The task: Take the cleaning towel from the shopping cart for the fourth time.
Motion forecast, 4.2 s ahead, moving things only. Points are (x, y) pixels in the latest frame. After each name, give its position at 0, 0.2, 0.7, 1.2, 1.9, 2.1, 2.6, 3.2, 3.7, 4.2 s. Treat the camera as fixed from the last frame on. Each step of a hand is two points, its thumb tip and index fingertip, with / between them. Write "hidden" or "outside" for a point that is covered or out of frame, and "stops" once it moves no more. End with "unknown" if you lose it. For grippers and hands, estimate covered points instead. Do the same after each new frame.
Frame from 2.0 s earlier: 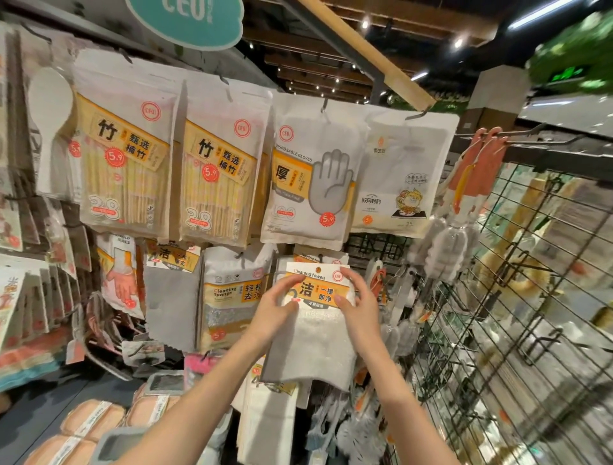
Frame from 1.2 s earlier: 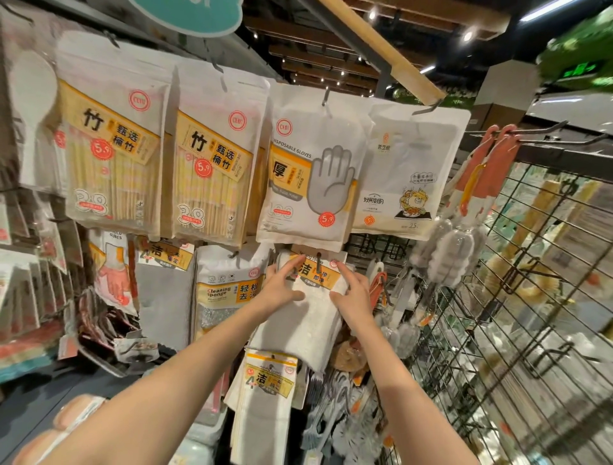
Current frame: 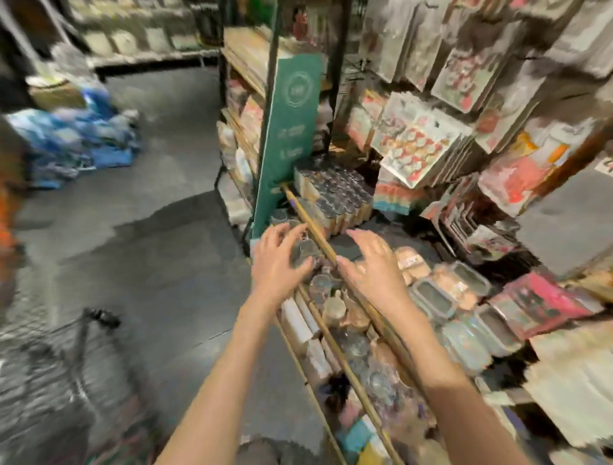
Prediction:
left hand: (312, 257)/(304, 225) (217, 241)/(210, 214) (59, 247)/(33, 229) outside outside outside outside outside outside outside
right hand: (338, 256)/(349, 230) (242, 238)/(253, 212) (89, 236)/(86, 206) outside outside outside outside outside outside outside

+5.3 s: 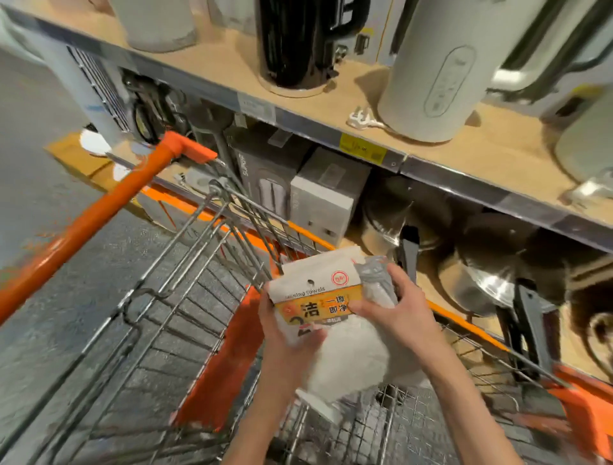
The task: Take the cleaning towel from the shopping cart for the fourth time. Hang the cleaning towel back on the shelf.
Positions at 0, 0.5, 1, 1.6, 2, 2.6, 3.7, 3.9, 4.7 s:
stack of white cleaning towel packs: (340, 336) (408, 414) outside hidden hidden hidden hidden hidden hidden
left hand: (325, 327)/(281, 287) (366, 366)/(322, 210) unknown
right hand: (347, 307)/(363, 265) (460, 298)/(493, 256) unknown

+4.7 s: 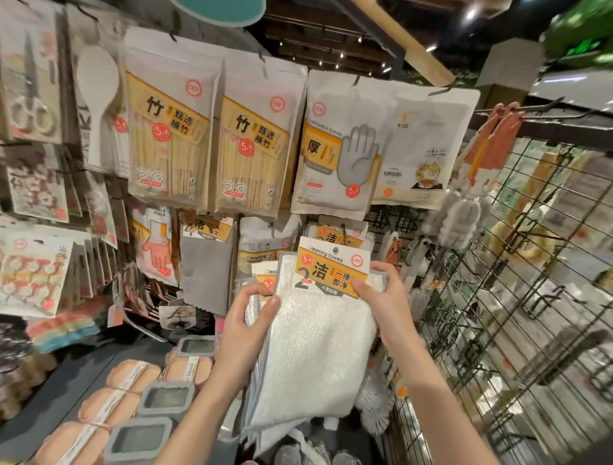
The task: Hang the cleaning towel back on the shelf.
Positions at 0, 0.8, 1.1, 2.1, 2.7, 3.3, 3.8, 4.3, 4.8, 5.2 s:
stack of white cleaning towel packs: (311, 345) (262, 325) (262, 322) (274, 320) (280, 328) (288, 332) (254, 326) (262, 318) stops
white cleaning towel pack: hidden (331, 298) (334, 290) (336, 255) (345, 236) (345, 236) (345, 236) hidden hidden hidden
white cleaning towel pack: hidden hidden hidden hidden hidden (309, 303) (312, 299) (328, 284) (333, 284) (338, 285)
left hand: (280, 299)/(274, 296) (252, 285)/(248, 278) (250, 282)/(246, 276) (254, 282)/(248, 275) (261, 285)/(245, 256) (270, 283)/(262, 266) (266, 284)/(258, 269) (255, 282)/(249, 266) (247, 284)/(242, 270) (246, 284)/(242, 269)
right hand: (352, 280)/(366, 265) (358, 256)/(371, 249) (357, 251)/(368, 243) (325, 251)/(328, 238) (292, 276)/(309, 257) (315, 272)/(330, 255) (331, 258)/(345, 242) (348, 252)/(364, 229) (358, 256)/(373, 238) (353, 257)/(369, 240)

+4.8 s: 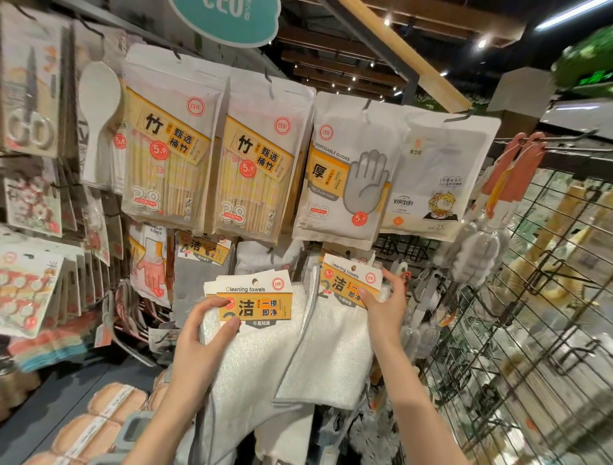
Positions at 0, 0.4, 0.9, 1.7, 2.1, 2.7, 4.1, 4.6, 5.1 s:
stack of white cleaning towel packs: (251, 362) (254, 358) (261, 362) (271, 367) (272, 374) (230, 382) (258, 352) (264, 355) (279, 367)
white cleaning towel pack: (332, 333) (339, 333) (344, 307) (356, 294) (356, 294) (356, 294) hidden hidden hidden
white cleaning towel pack: hidden hidden hidden hidden hidden (289, 394) (346, 310) (344, 305) (370, 294)
left hand: (237, 320)/(233, 304) (236, 320)/(233, 303) (237, 323)/(234, 301) (254, 327)/(243, 298) (258, 331)/(239, 300) (245, 321)/(238, 293) (238, 307)/(241, 299) (248, 319)/(244, 302) (266, 328)/(259, 314)
right hand: (363, 290)/(380, 271) (358, 291)/(375, 272) (358, 275)/(371, 260) (284, 311)/(305, 279) (293, 311)/(316, 290) (319, 302)/(331, 278) (363, 279)/(374, 261) (358, 283)/(378, 261) (299, 302)/(306, 281)

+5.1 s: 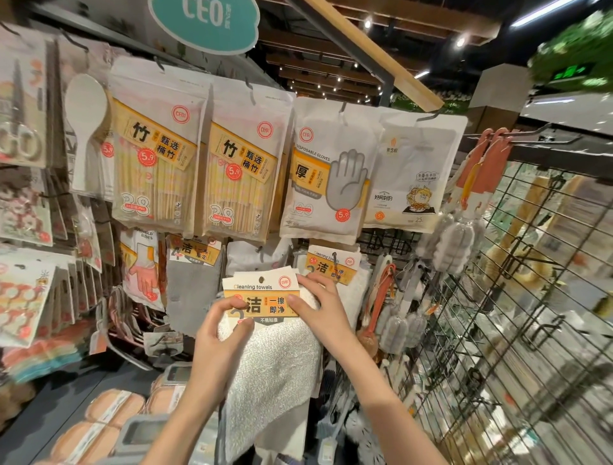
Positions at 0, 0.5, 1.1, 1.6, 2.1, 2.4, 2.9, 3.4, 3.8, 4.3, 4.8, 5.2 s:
stack of white cleaning towel packs: (270, 357) (273, 357) (274, 361) (246, 351) (252, 341) (252, 336) (254, 330) (255, 333) (261, 338) (269, 343) (272, 352) (234, 351)
white cleaning towel pack: hidden hidden (291, 353) (306, 344) (319, 322) (323, 315) (330, 297) (332, 300) (329, 292) (336, 268) stops
left hand: (256, 321)/(250, 308) (257, 324)/(231, 283) (265, 314)/(244, 296) (252, 310)/(239, 294) (247, 309)/(239, 294) (237, 306)/(229, 291) (232, 308)/(226, 287) (238, 310)/(231, 286) (243, 314)/(229, 282) (252, 316)/(233, 278) (254, 317)/(234, 285) (255, 307)/(234, 286)
right hand: (288, 296)/(294, 276) (284, 313)/(298, 283) (306, 300)/(321, 286) (333, 295)/(350, 273) (344, 289)/(362, 266) (344, 285)/(359, 267) (346, 274)/(358, 259) (347, 275)/(358, 256) (342, 264)/(348, 253) (290, 288)/(294, 271) (285, 297)/(303, 283) (309, 286)/(325, 274)

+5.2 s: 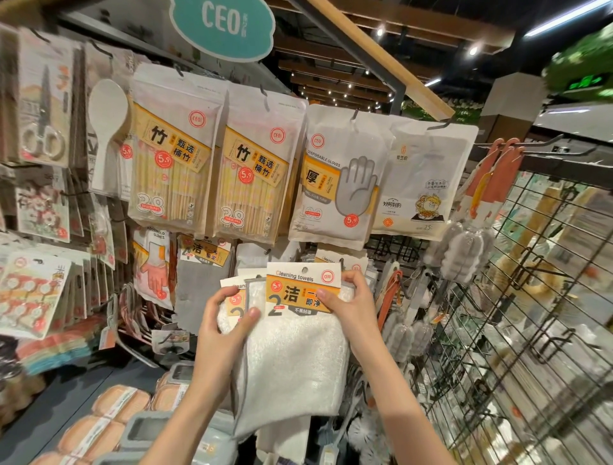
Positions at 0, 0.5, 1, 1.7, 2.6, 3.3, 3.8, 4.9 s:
stack of white cleaning towel packs: (241, 350) (254, 338) (258, 333) (265, 334) (278, 358) (244, 354) (255, 331) (255, 332)
white cleaning towel pack: (295, 347) (321, 334) (331, 325) (336, 300) (349, 278) (349, 278) (349, 278) hidden
white cleaning towel pack: hidden hidden hidden hidden hidden (292, 346) (326, 327) (330, 306)
left hand: (263, 307)/(243, 286) (249, 307)/(234, 284) (244, 307)/(233, 283) (252, 311)/(230, 275) (262, 322)/(239, 290) (245, 310)/(245, 287) (234, 301)/(244, 286) (239, 304)/(239, 281)
right hand: (316, 290)/(332, 278) (351, 289)/(362, 279) (354, 288)/(368, 271) (345, 281)/(352, 268) (298, 310)/(310, 293) (322, 302)/(335, 284) (351, 294)/(366, 273) (350, 287)/(354, 264)

